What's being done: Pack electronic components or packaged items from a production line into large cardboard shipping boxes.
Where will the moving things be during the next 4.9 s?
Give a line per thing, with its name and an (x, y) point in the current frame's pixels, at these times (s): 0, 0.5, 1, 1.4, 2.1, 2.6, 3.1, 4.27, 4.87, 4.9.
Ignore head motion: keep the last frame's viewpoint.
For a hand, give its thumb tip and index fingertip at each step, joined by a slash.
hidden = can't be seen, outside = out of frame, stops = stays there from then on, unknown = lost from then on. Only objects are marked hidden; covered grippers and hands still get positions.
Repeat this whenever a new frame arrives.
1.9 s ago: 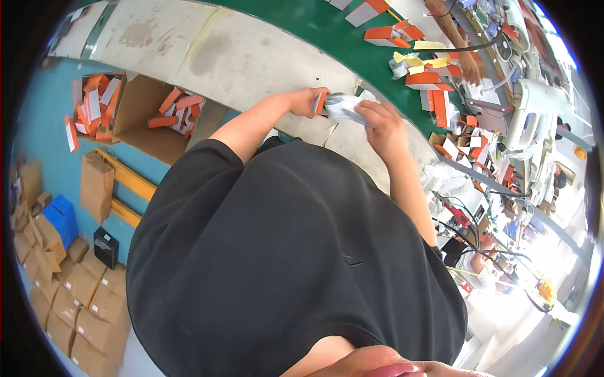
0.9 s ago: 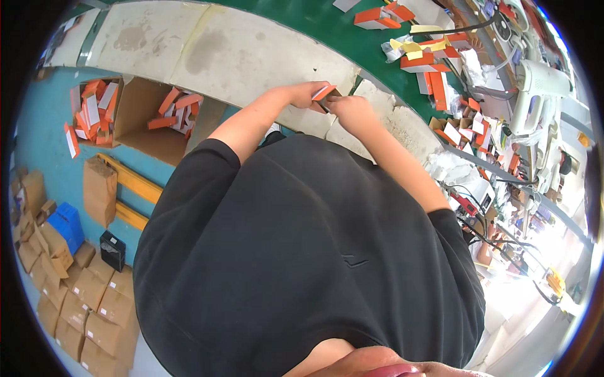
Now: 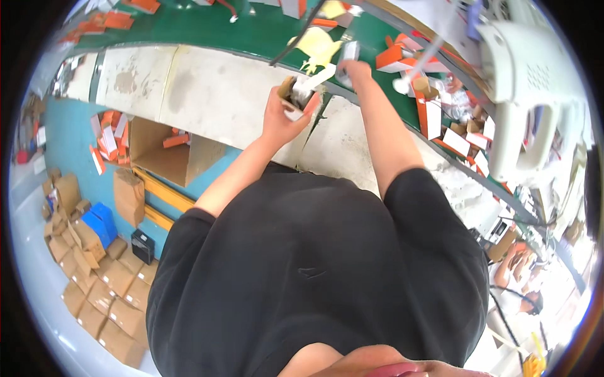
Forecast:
orange and white carton: (296, 96) (362, 40) hidden hidden hidden hidden hidden hidden hidden hidden
orange and white carton: (428, 111) (428, 111) (431, 125) (400, 119) (315, 137) (316, 134) (375, 152) hidden hidden hidden
white device in plastic bag: (348, 62) (393, 194) (406, 193) (416, 201) (312, 149) (307, 145) hidden hidden hidden hidden
orange and white carton: hidden hidden hidden hidden (393, 72) (393, 72) (393, 72) (385, 55) (310, 114) (305, 115)
white device in plastic bag: hidden hidden hidden hidden (413, 95) (413, 95) (413, 95) hidden (394, 65) (390, 61)
left hand: (310, 112)/(295, 85) (374, 50)/(355, 33) (424, 114)/(411, 96) (389, 124)/(387, 102) (315, 137)/(328, 125) (313, 138)/(325, 121) (360, 119)/(362, 114) (297, 143)/(296, 141) (316, 135)/(297, 117) (309, 138)/(291, 118)
right hand: (341, 65)/(346, 67) (381, 199)/(382, 189) (391, 190)/(398, 186) (409, 201)/(416, 196) (328, 150)/(330, 139) (324, 142)/(327, 144) (378, 140)/(397, 114) (386, 74)/(403, 68) (378, 81)/(389, 74) (384, 68)/(400, 58)

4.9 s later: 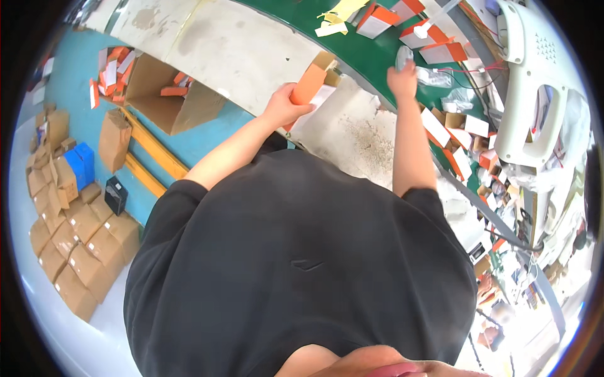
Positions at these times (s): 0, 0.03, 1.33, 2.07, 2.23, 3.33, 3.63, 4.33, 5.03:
orange and white carton: (311, 87) (305, 87) (307, 95) (334, 107) (353, 116) hidden hidden hidden hidden
white device in plastic bag: (404, 59) (401, 56) (294, 105) hidden hidden hidden hidden hidden hidden
orange and white carton: (434, 127) (434, 127) (434, 127) (434, 127) (434, 127) (434, 127) (434, 127) (434, 104) (315, 87)
white device in plastic bag: (435, 77) (435, 77) (435, 77) (435, 77) (435, 77) (399, 52) (401, 51) (385, 84) (345, 114)
left hand: (312, 106)/(297, 86) (304, 108)/(291, 86) (294, 107)/(306, 94) (321, 99)/(336, 99) (351, 97)/(367, 113) (313, 116)/(312, 117) (325, 121)/(326, 120) (316, 106)/(317, 106) (303, 90)/(316, 72)
right hand: (385, 71)/(397, 67) (393, 61)/(410, 56) (293, 110)/(300, 101) (364, 117)/(390, 105) (383, 121)/(435, 109) (407, 60)/(408, 50) (406, 65)/(408, 61) (390, 97)/(396, 91) (329, 129)/(344, 116)

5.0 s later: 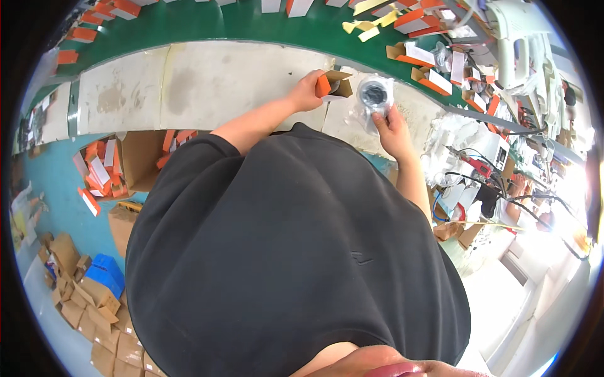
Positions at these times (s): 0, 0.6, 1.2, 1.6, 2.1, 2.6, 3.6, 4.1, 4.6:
orange and white carton: (333, 86) (301, 100) (303, 104) (311, 99) (350, 83) (465, 87) (471, 125) (470, 65) hidden
white device in plastic bag: (374, 99) (326, 101) (324, 101) (325, 89) (326, 76) hidden hidden hidden hidden
orange and white carton: (413, 55) (413, 55) (413, 55) (413, 55) (413, 55) (413, 55) (403, 50) (382, 93) (355, 98)
left hand: (322, 94)/(326, 73) (311, 101)/(325, 94) (317, 106)/(325, 96) (315, 105)/(322, 94) (324, 98)/(327, 83) (354, 79)/(351, 80) (376, 44)/(373, 41) (354, 99)/(358, 95) (334, 107)/(323, 88)
right hand: (374, 115)/(379, 100) (327, 112)/(338, 105) (331, 106)/(336, 102) (325, 108)/(326, 109) (376, 102)/(378, 90) (421, 78)/(430, 64) (442, 126)/(450, 121) (445, 46)/(459, 42) (409, 37)/(412, 39)

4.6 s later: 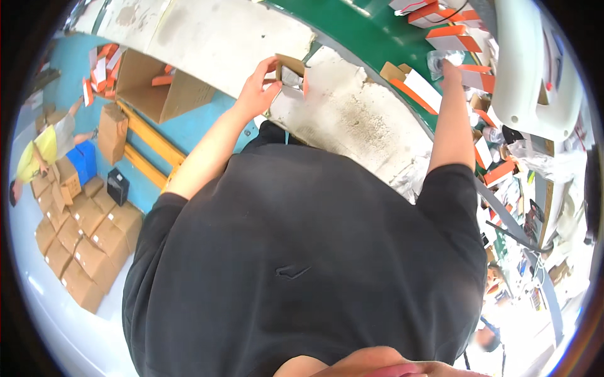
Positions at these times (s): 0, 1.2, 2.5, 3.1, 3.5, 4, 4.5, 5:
orange and white carton: (292, 77) (320, 79) (317, 84) (324, 90) (445, 102) hidden hidden hidden
white device in plastic bag: (442, 63) (309, 79) (267, 84) hidden hidden hidden hidden hidden
orange and white carton: (413, 88) (413, 88) (413, 88) (413, 88) (395, 69) (385, 69) (312, 96) (297, 103)
white device in plastic bag: hidden hidden (453, 83) (453, 83) (453, 83) (453, 83) (420, 80) (400, 78)
left hand: (281, 83)/(277, 59) (312, 95)/(319, 69) (307, 95)/(320, 78) (351, 71)/(367, 76) (384, 64)/(377, 52) (355, 66)/(364, 66) (291, 101)/(303, 101) (297, 112)/(293, 83)
right hand: (443, 57)/(447, 63) (340, 95)/(360, 87) (305, 95)/(306, 96) (351, 104)/(396, 86) (462, 109)/(476, 106) (457, 74)/(467, 70) (409, 67)/(437, 77) (407, 72)/(413, 78)

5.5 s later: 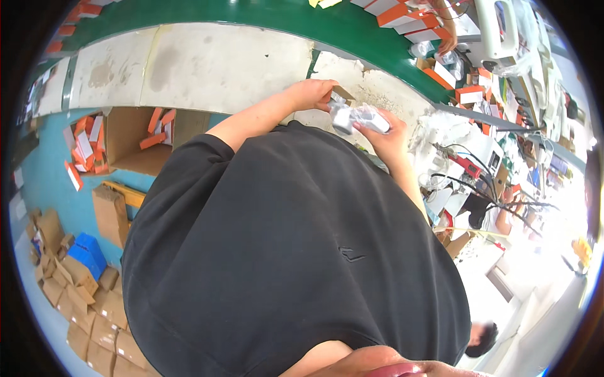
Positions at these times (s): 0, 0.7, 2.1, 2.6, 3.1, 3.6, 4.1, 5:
white device in plastic bag: (359, 118) (328, 112) hidden hidden hidden hidden hidden hidden
white device in plastic bag: hidden (417, 46) (431, 50) (420, 52) (366, 75) (360, 80) (360, 80) (389, 92)
orange and white carton: hidden hidden hidden hidden (462, 103) (452, 98) (360, 80) (341, 88)
left hand: (330, 111)/(338, 87) (324, 117)/(333, 93) (276, 144)/(270, 146) (275, 150)/(269, 151) (298, 131)/(291, 131) (281, 145)/(278, 144) (339, 97)/(319, 64) (335, 102)/(322, 79)
right hand: (358, 126)/(366, 115) (339, 114)/(338, 107) (426, 37)/(427, 29) (416, 52)/(417, 51) (366, 92)/(365, 78) (431, 78)/(432, 78) (380, 69)/(371, 67) (403, 94)/(409, 84)

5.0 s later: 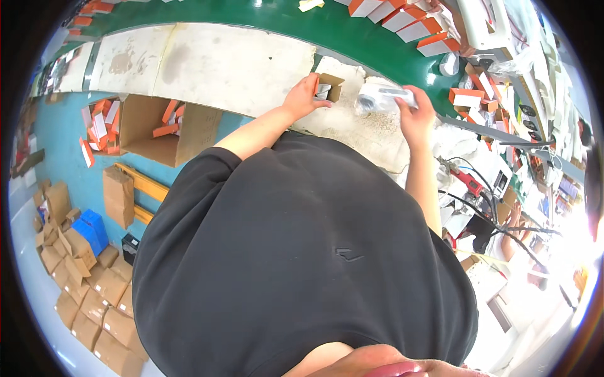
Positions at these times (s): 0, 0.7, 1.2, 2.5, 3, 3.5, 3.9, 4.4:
white device in plastic bag: (385, 98) (322, 90) (326, 91) hidden hidden hidden hidden hidden
orange and white carton: (327, 89) (321, 87) (314, 89) (411, 106) hidden hidden hidden hidden
white device in plastic bag: (449, 64) (449, 64) (449, 64) (449, 64) (449, 64) (436, 79) (426, 89) (430, 93)
left hand: (331, 106)/(319, 82) (327, 104)/(324, 81) (325, 107)/(324, 82) (367, 85)/(365, 84) (309, 115)/(307, 116) (315, 132)/(311, 132) (332, 121)/(327, 118) (297, 127)/(293, 126)
right hand: (397, 100)/(403, 89) (321, 98)/(319, 87) (332, 95)/(333, 93) (385, 96)/(399, 81) (436, 47)/(447, 49) (437, 61)/(443, 58) (426, 91)/(431, 91) (433, 103)/(439, 98)

